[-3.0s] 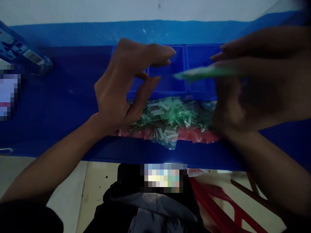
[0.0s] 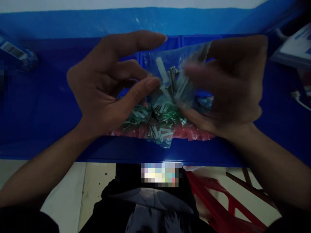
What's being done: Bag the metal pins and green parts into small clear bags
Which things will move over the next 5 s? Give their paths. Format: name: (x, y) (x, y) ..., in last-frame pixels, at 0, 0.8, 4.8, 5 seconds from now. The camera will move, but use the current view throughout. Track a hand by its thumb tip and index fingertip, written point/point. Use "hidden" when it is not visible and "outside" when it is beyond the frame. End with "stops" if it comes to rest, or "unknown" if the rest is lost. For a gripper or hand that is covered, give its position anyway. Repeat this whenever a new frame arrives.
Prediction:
small green-tinted bag of pins and plugs: (174, 76) (211, 44) hidden hidden
left hand: (158, 82)/(164, 59) (139, 79)/(161, 59) (154, 90)/(168, 82) (152, 97)/(171, 83)

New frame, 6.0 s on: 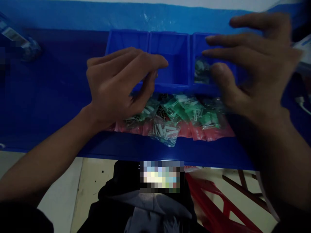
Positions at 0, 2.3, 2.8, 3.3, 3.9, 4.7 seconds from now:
small green-tinted bag of pins and plugs: hidden (189, 68) hidden (187, 60) (244, 20) (205, 58)
left hand: (151, 77)/(169, 67) (104, 48)/(111, 17) unknown

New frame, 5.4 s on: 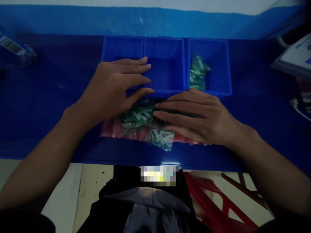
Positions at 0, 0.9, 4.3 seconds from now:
left hand: (151, 94)/(155, 84) (151, 94)/(153, 89) (176, 91)/(174, 75)
right hand: (167, 129)/(157, 115) (163, 135)/(151, 130) (170, 111)/(170, 83)

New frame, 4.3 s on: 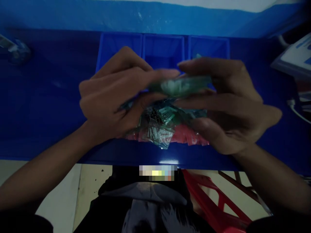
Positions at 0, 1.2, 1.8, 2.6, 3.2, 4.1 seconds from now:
small green-tinted bag of pins and plugs: (182, 86) (186, 110) (182, 99) (203, 66) (203, 66) hidden
green-tinted bag of pins and plugs: (170, 115) (170, 115) (170, 115) (170, 115) (174, 101) (182, 77)
left hand: (176, 94)/(174, 76) (171, 94)/(174, 59) (160, 103)/(174, 91) (144, 71)/(153, 67) (146, 79)/(157, 66) (151, 73)/(156, 81)
right hand: (169, 112)/(170, 86) (180, 116)/(179, 97) (180, 110)/(189, 91) (192, 103)/(187, 92) (180, 110)/(170, 107) (179, 115)/(177, 82)

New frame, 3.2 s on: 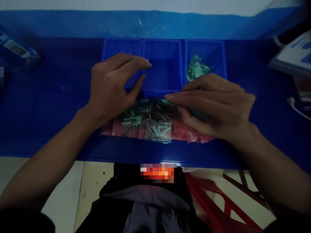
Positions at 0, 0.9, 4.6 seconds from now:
green-tinted bag of pins and plugs: (170, 98) (176, 75) (219, 50)
left hand: (145, 79)/(155, 66) (149, 72)/(153, 79) (146, 71)/(162, 52)
right hand: (178, 107)/(168, 103) (177, 112)/(172, 79) (214, 57)/(220, 25)

